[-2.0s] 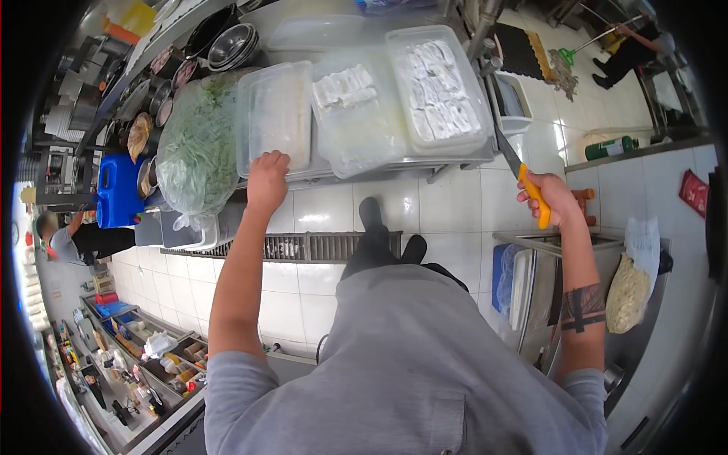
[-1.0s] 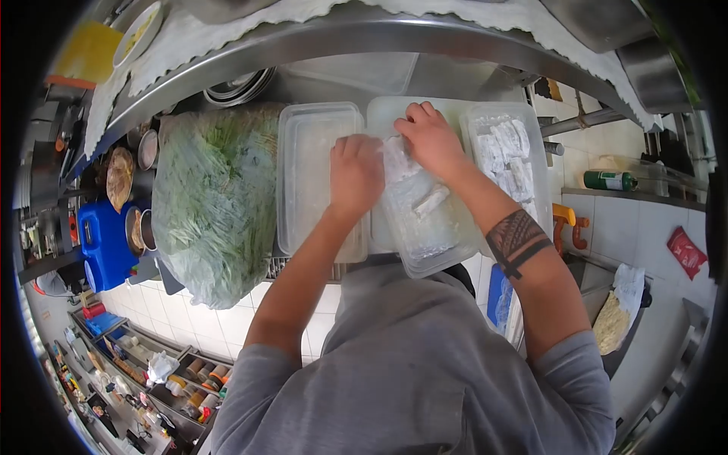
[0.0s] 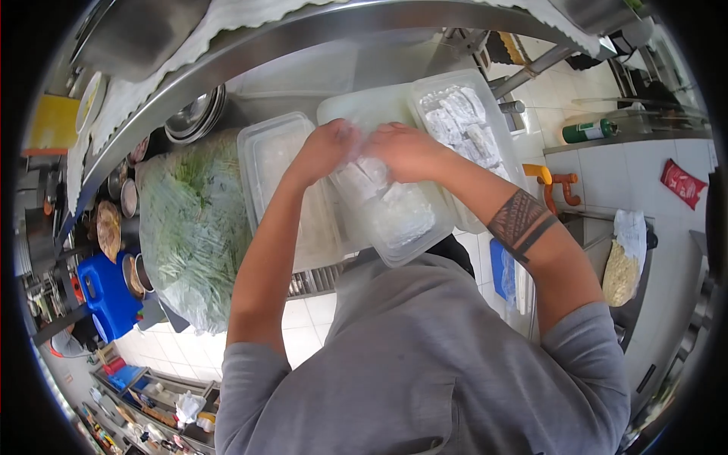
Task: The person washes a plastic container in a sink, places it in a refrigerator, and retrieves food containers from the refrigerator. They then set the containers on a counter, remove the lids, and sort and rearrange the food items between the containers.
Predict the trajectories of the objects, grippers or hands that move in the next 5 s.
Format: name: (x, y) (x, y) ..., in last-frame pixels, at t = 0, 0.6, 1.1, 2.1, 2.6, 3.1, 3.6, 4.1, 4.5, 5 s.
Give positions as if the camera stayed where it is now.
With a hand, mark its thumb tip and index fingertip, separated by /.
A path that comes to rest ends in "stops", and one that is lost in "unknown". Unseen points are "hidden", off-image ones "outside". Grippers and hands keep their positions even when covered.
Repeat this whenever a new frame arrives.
clear container of white rolls: (466, 136) (466, 136) (466, 136) (466, 136) (466, 136) (466, 136) (466, 136) (466, 136) (467, 154) (469, 150)
bunch of floured white rolls: (366, 168) (457, 111) (442, 106) (452, 131) stops
bunch of floured white rolls: hidden (374, 178) (374, 177) (414, 167) (472, 182) stops
floured white roll: hidden (393, 144) (393, 144) (393, 144) (393, 144) (393, 144) (392, 150) (390, 156) (474, 109) (469, 106)
left hand: (358, 139)/(355, 136) (355, 185)/(369, 171) (354, 193)/(359, 173) (417, 179)/(417, 156) (405, 185)/(393, 165) (427, 199)/(433, 174) (380, 151)/(402, 127) (376, 162)/(399, 129) (459, 106)/(491, 91) (336, 126)/(334, 107)
right hand: (391, 167)/(375, 154) (449, 109)/(450, 92) (445, 110)/(452, 94) (472, 113)/(472, 107) (487, 182)/(485, 171) (459, 207)/(454, 184) (495, 197)/(502, 189) (510, 185)/(515, 172) (518, 182)/(522, 171) (458, 209)/(456, 199)

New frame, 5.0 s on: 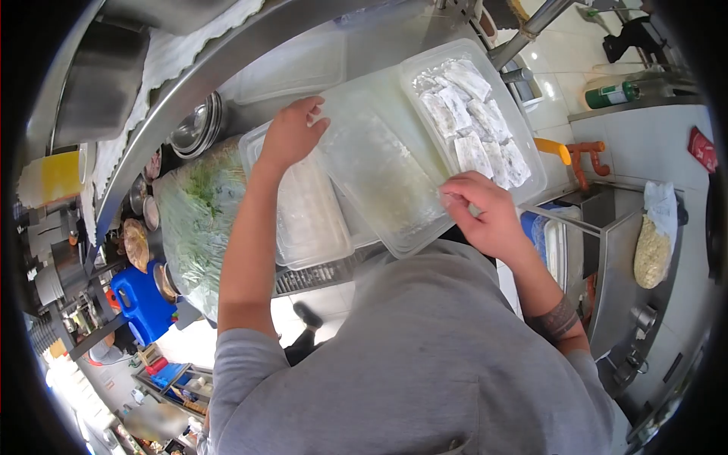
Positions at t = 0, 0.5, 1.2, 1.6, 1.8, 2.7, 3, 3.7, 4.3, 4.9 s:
translucent plastic lid: (386, 182) (383, 174) (383, 161) stops
thin clear plastic sheet: (381, 173) (373, 158) (395, 167) (432, 196) (428, 201) (301, 319) (254, 349) (218, 295) hidden hidden
empty clear plastic container: (287, 63) (287, 63) (287, 63) (287, 63) (287, 63) (287, 63) (287, 63) (287, 63) (287, 63) (311, 80)
left hand: (325, 122)/(321, 102) (322, 113)/(322, 105) (419, 208)/(418, 188) (427, 208)/(430, 195) (416, 210)/(418, 184) (293, 322)/(281, 300) (251, 354)/(245, 345) (224, 294)/(218, 297) (287, 334)/(287, 332) (275, 103)/(273, 100)
right hand: (454, 199)/(450, 188) (432, 207)/(429, 191) (448, 245)/(456, 250) (483, 272)/(482, 270) (497, 278)/(495, 277) (481, 271)/(481, 271) (452, 287)/(456, 288) (403, 238)/(400, 242) (318, 64)/(329, 62) (313, 32)/(315, 18)

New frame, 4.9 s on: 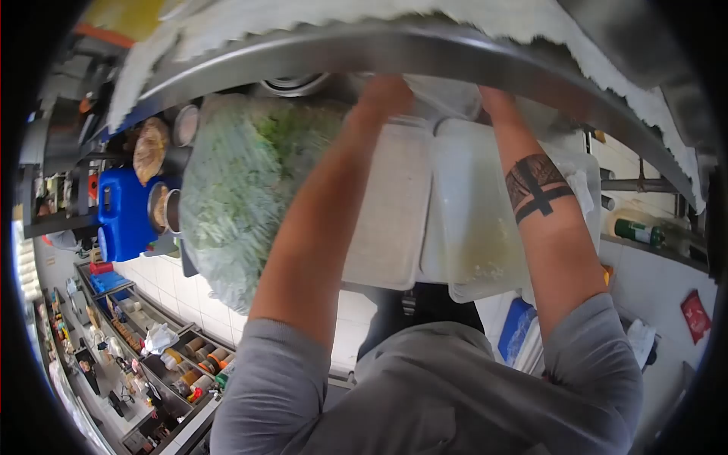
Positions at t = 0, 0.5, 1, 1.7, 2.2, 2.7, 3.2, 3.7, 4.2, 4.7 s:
clear container of white rolls: (581, 199) (581, 199) (581, 199) (581, 199) (561, 226) (551, 228) (483, 231) (482, 215) (482, 215) (486, 224)
translucent plastic lid: (482, 213) (482, 213) (471, 218) (518, 386) (579, 388) (588, 387) stops
empty clear plastic container: (438, 96) (469, 117) (478, 205) (522, 382) (581, 385) (589, 385) stops
translucent plastic lid: (389, 202) (389, 202) (389, 202) (389, 202) (389, 202) (389, 202) (389, 202) (383, 199) (387, 198) (482, 215)
left hand: (405, 98)/(401, 93) (408, 77)/(391, 65) (460, 148)/(461, 128) (503, 390)/(514, 372) (551, 261)/(549, 254) (535, 247)/(533, 247) (442, 251)/(442, 253) (355, 174)/(340, 152) (349, 159)/(342, 160) (451, 187)/(440, 189)
right hand: (476, 58)/(484, 46) (542, 128)/(539, 134) (510, 291)/(509, 301) (506, 424)/(509, 412) (571, 416)/(567, 410) (590, 409)/(590, 411) (577, 335)/(579, 330) (494, 267)/(494, 258) (468, 241)/(473, 216) (521, 212)/(528, 190)

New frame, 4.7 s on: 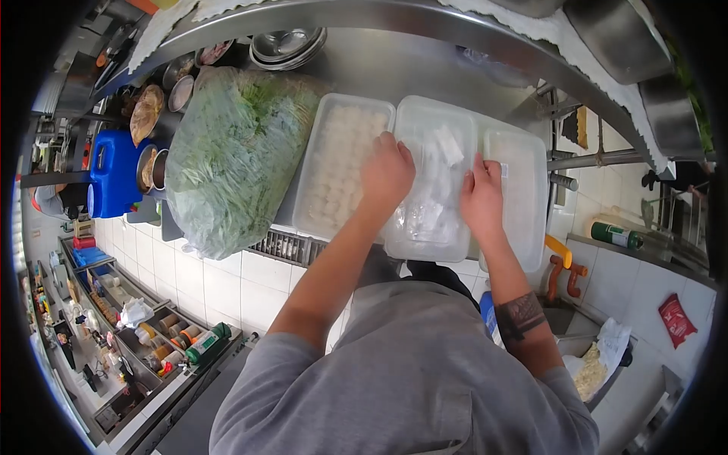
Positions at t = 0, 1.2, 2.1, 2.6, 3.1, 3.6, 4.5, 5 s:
clear container of white rolls: (433, 182) (433, 90) (384, 51) stops
translucent plastic lid: (433, 177) (433, 86) (385, 48) stops
clear plastic container with small label: (514, 199) (514, 199) (474, 186) (471, 193) (463, 205) (463, 206) (494, 215) (561, 237)
plastic lid with rows of dumplings: (512, 202) (512, 202) (473, 190) (468, 196) (460, 208) (461, 210) (456, 203) (456, 203)
left hand: (402, 147)/(393, 150) (403, 102)/(397, 104) (450, 204)/(436, 198) (438, 219)/(426, 217) (418, 248)/(412, 234) (423, 226)/(418, 214) (447, 142)/(444, 123) (444, 212)/(456, 194)
right hand: (471, 175)/(478, 156) (469, 92)/(475, 91) (500, 216)/(506, 212) (504, 205)/(512, 194) (489, 156)/(496, 140) (462, 156)/(454, 128) (508, 152)/(501, 133) (599, 288)/(602, 286)

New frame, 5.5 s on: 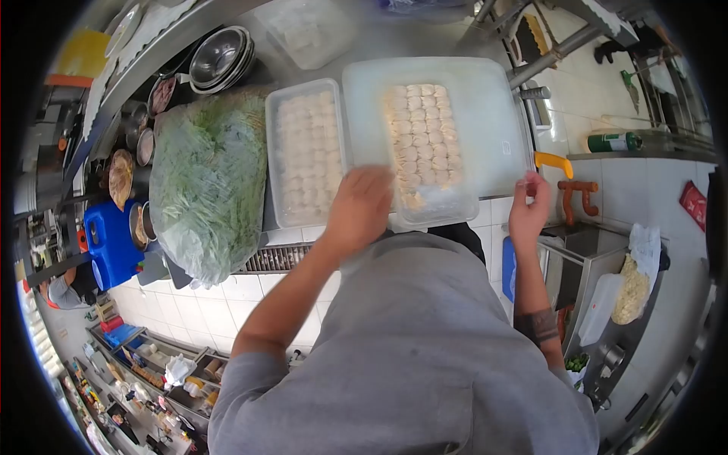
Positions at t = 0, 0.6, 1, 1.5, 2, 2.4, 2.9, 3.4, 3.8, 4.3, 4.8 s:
clear container of dumplings: (308, 154) (308, 154) (310, 154) (315, 154) (309, 156) (311, 154) (313, 155) (317, 158) (321, 160) (319, 163) (316, 165)
translucent plastic lid: (308, 151) (308, 151) (310, 153) (317, 152) (312, 153) (314, 152) (315, 153) (321, 157) (324, 158) (326, 161) (320, 161)
left hand: (393, 196)/(397, 174) (355, 209)/(350, 201) (278, 221)/(274, 221) (298, 223)/(284, 205) (338, 226)/(328, 194) (344, 225)/(330, 192) (329, 209)/(327, 178) (319, 145)/(321, 75) unknown
right hand: (518, 183)/(525, 173) (438, 184)/(432, 185) (344, 215)/(351, 207) (349, 210)/(359, 210) (340, 216)/(352, 222) (348, 212)/(357, 219) (353, 216)/(362, 225) (353, 209)/(366, 220) (336, 206)/(360, 222) (337, 208)/(357, 224) (335, 207)/(353, 224)

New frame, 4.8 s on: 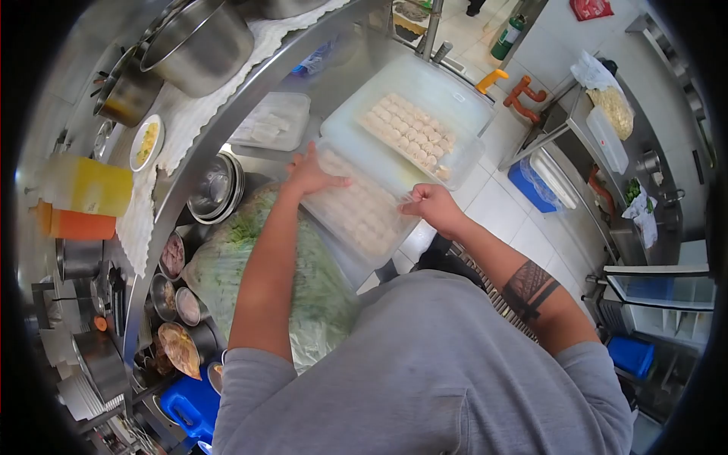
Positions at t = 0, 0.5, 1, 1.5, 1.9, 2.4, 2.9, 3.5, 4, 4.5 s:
translucent plastic lid: (356, 204) (420, 114) (453, 94) (443, 94) stops
left hand: (345, 184)/(305, 145) (297, 147)/(296, 148) (390, 148)/(376, 146) (372, 124)/(363, 113) (379, 132)/(379, 122) (412, 150)/(414, 146) (440, 176)/(444, 164) (443, 176)/(445, 170) (444, 171)/(444, 167) (441, 169)/(442, 165)
right hand: (403, 209)/(425, 207) (497, 123)/(504, 128) (502, 98)/(500, 99) (479, 130)/(474, 120) (466, 177)/(459, 173) (456, 174)/(454, 172) (463, 171)/(462, 172) (464, 177)/(463, 176) (475, 173)/(466, 174) (460, 171)/(457, 171)

